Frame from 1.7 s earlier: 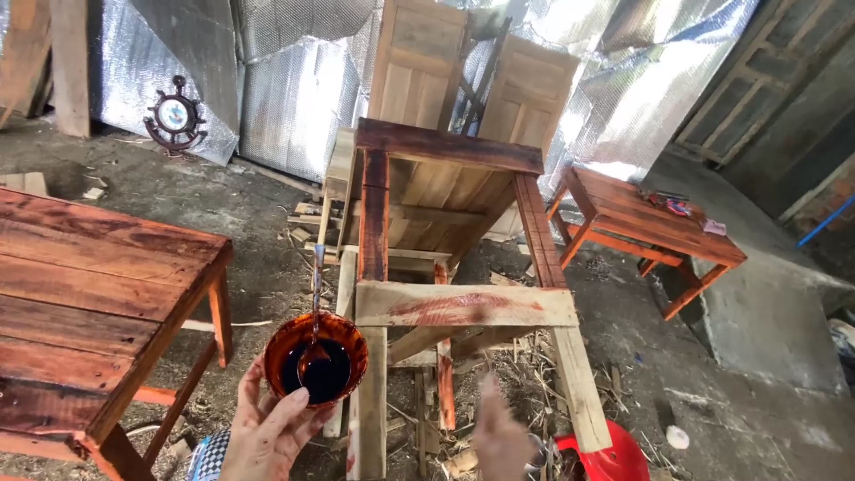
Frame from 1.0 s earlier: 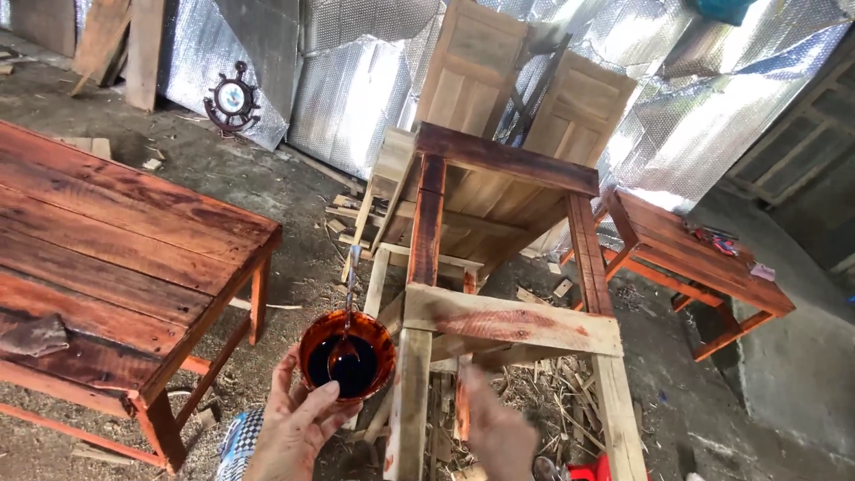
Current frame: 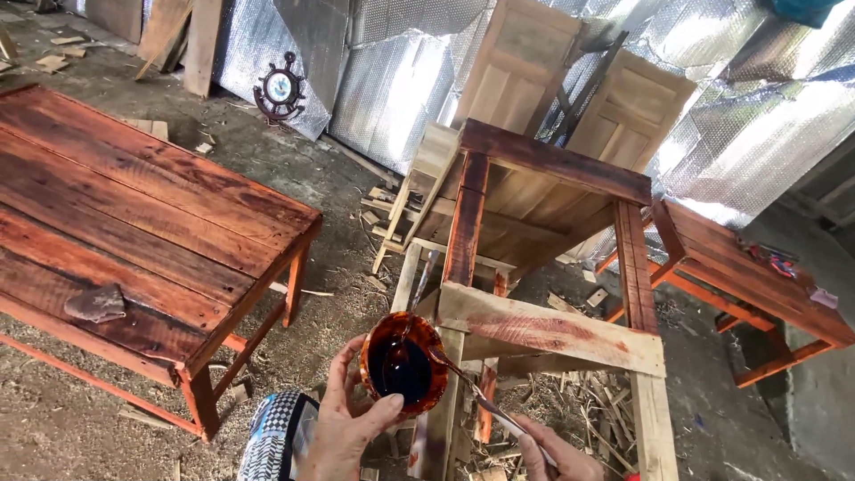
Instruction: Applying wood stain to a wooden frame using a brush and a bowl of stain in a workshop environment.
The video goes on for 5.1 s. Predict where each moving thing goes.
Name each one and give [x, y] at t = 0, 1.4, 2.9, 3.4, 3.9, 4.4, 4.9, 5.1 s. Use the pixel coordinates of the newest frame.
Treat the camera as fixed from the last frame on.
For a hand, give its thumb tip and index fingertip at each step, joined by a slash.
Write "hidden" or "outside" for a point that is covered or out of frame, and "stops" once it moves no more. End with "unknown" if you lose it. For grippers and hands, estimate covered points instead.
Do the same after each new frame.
orange stain bowl with spoon: [403, 366] [407, 367] [334, 337] [327, 334] [338, 339] [356, 344] [347, 337] [356, 339]
small thin-handled brush: [489, 406] [491, 427] [493, 360] [491, 370] [467, 368] [468, 325] [469, 347] [477, 342]
left hand: [402, 403]/[365, 338] [404, 401]/[367, 343] [326, 366]/[282, 329] [318, 360]/[281, 331] [328, 367]/[292, 326] [347, 369]/[313, 330] [341, 364]/[308, 324] [349, 364]/[314, 323]
right hand: [520, 433]/[518, 414] [531, 463]/[523, 446] [504, 389]/[504, 380] [502, 398]/[494, 383] [479, 398]/[479, 374] [480, 362]/[481, 342] [483, 394]/[490, 372] [484, 366]/[482, 347]

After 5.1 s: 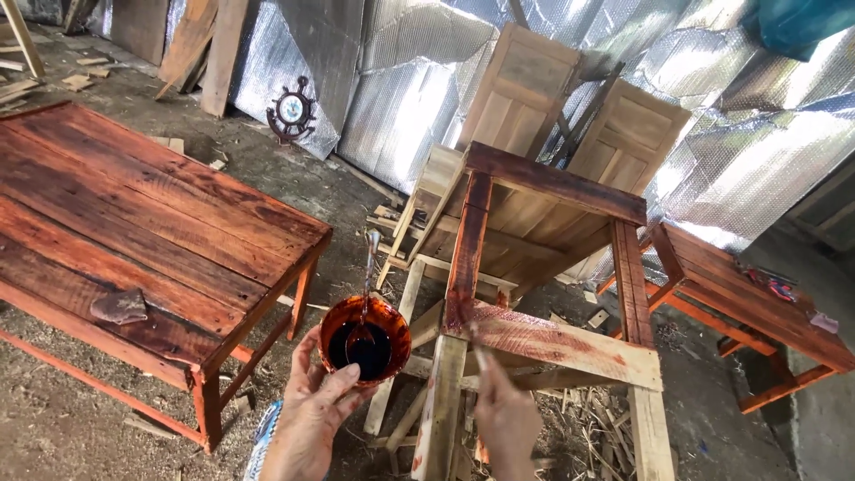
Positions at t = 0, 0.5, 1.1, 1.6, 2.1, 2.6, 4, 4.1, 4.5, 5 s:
orange stain bowl with spoon: [365, 342] [362, 343] [361, 346] [367, 345] [364, 345] [368, 343] [406, 353] [406, 349] [380, 343] [375, 347]
small thin-handled brush: [478, 350] [466, 357] [495, 366] [499, 374] [563, 366] [503, 370] [578, 406] [508, 383] [504, 382] [543, 369]
left hand: [358, 365]/[325, 327] [353, 367]/[322, 330] [350, 370]/[321, 334] [358, 369]/[330, 335] [355, 371]/[323, 334] [361, 369]/[332, 335] [392, 374]/[367, 337] [392, 371]/[368, 333] [370, 368]/[335, 327] [363, 372]/[336, 335]
right hand: [485, 373]/[483, 355] [486, 392]/[488, 377] [495, 403]/[501, 370] [539, 407]/[547, 379] [556, 409]/[557, 373] [502, 372]/[495, 431] [550, 448]/[577, 405] [503, 431]/[503, 409] [493, 452]/[504, 377] [547, 395]/[543, 369]

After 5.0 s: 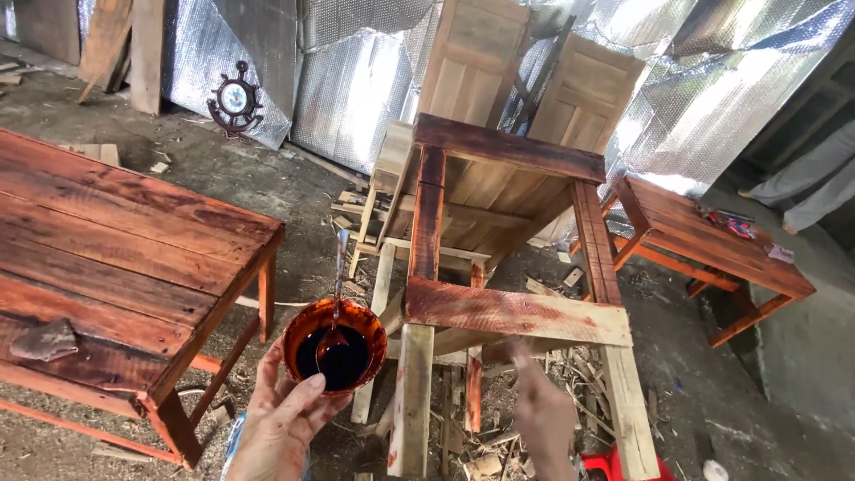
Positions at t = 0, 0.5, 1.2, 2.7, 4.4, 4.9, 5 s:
orange stain bowl with spoon: [334, 347] [332, 353] [384, 369] [440, 392] [450, 384] stops
small thin-handled brush: [516, 343] [515, 359] [587, 367] hidden [534, 446] [535, 455] [521, 443]
left hand: [321, 377]/[291, 340] [318, 384]/[284, 345] [369, 396]/[340, 353] [426, 410]/[396, 371] [447, 417]/[410, 354] [436, 411]/[401, 360] [435, 414]/[400, 359]
right hand: [522, 369]/[516, 343] [532, 382]/[504, 361] [603, 383]/[575, 359] unknown

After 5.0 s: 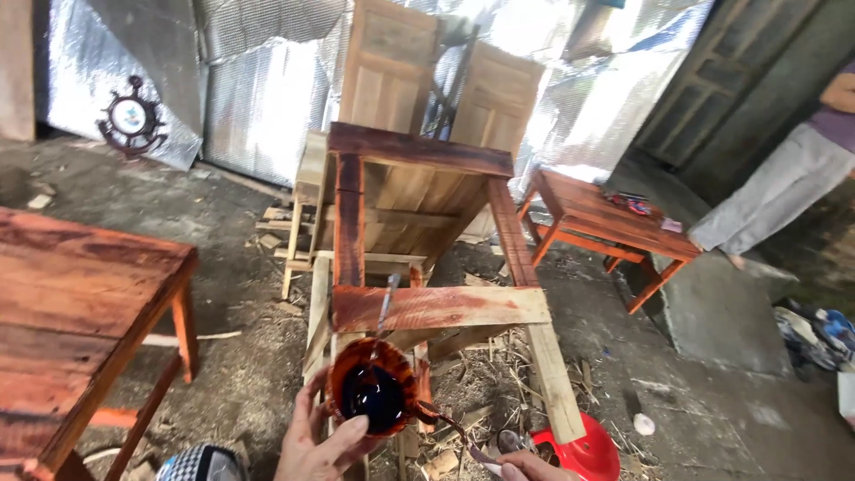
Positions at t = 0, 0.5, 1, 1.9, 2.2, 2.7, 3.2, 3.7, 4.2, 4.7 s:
orange stain bowl with spoon: [373, 387] [393, 416] [398, 433] [353, 405] [349, 400] [344, 403] [341, 394] [342, 393] [334, 394] [336, 389]
small thin-handled brush: [462, 434] [573, 392] [552, 386] [537, 343] [528, 342] [539, 333] [537, 331] [521, 324] [486, 348] [470, 357]
left hand: [363, 420]/[328, 372] [381, 445]/[349, 395] [382, 462]/[354, 410] [337, 434]/[306, 395] [334, 427]/[303, 389] [330, 427]/[300, 389] [325, 419]/[296, 382] [326, 424]/[296, 384] [320, 424]/[288, 383] [321, 421]/[289, 379]
right hand: [500, 466]/[493, 468] [577, 401]/[562, 393] [555, 393]/[546, 386] [515, 371]/[504, 384] [520, 361]/[505, 368] [530, 353]/[529, 367] [524, 365]/[518, 383] [512, 350]/[501, 377] [485, 372]/[476, 381] [493, 397]/[492, 411]

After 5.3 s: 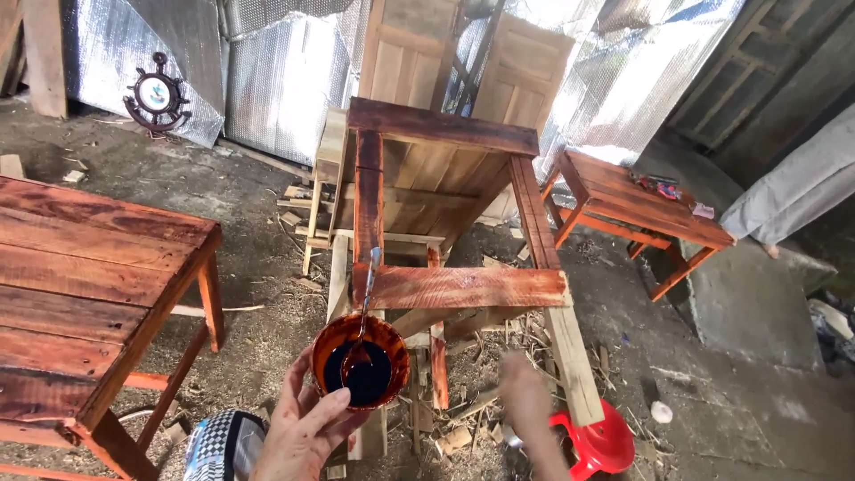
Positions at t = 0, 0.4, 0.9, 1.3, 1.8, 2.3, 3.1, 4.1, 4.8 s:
orange stain bowl with spoon: [359, 363] [355, 363] [354, 361] [367, 365] [364, 369] [369, 362] [373, 359] [380, 362] [363, 364]
small thin-handled brush: [508, 335] [528, 318] [489, 337] [520, 333] [529, 330] [576, 336] [566, 316] [564, 294] [565, 329]
left hand: [344, 391]/[313, 349] [337, 394]/[309, 353] [338, 394]/[309, 353] [351, 393]/[322, 351] [347, 394]/[319, 354] [353, 389]/[326, 350] [355, 388]/[328, 352] [364, 389]/[338, 351] [347, 391]/[320, 353]
right hand: [498, 380]/[502, 375] [518, 337]/[509, 358] [504, 371]/[500, 379] [516, 369]/[511, 380] [528, 350]/[517, 367] [570, 366]/[566, 381] [559, 343]/[556, 341] [557, 311]/[561, 336] [562, 351]/[572, 329]

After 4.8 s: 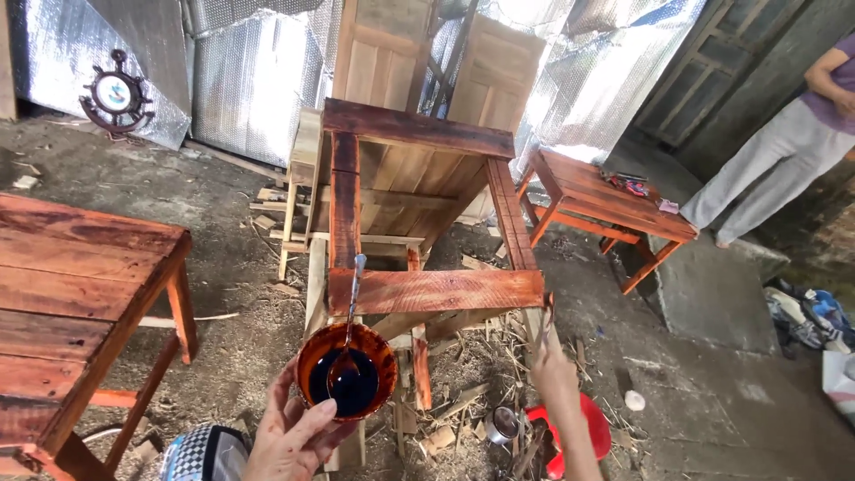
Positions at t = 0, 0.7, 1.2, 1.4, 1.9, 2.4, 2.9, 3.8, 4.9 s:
orange stain bowl with spoon: [346, 371] [353, 370] [347, 366] [341, 372] [334, 367] [310, 366] [321, 365] [370, 368] [376, 372]
small thin-handled brush: [545, 325] [533, 327] [462, 344] [506, 338] [410, 331] [370, 345] [489, 345] [485, 365] [437, 409]
left hand: [331, 400]/[301, 362] [337, 399]/[308, 359] [331, 394]/[302, 355] [324, 401]/[294, 362] [318, 397]/[285, 358] [292, 400]/[260, 364] [304, 400]/[272, 360] [363, 400]/[324, 353] [377, 407]/[330, 348]
right hand: [542, 346]/[552, 324] [527, 349]/[517, 367] [463, 370]/[461, 378] [504, 368]/[501, 375] [432, 364]/[426, 379] [389, 382]/[390, 389] [493, 388]/[492, 386] [495, 399]/[488, 427] [456, 446]/[463, 455]

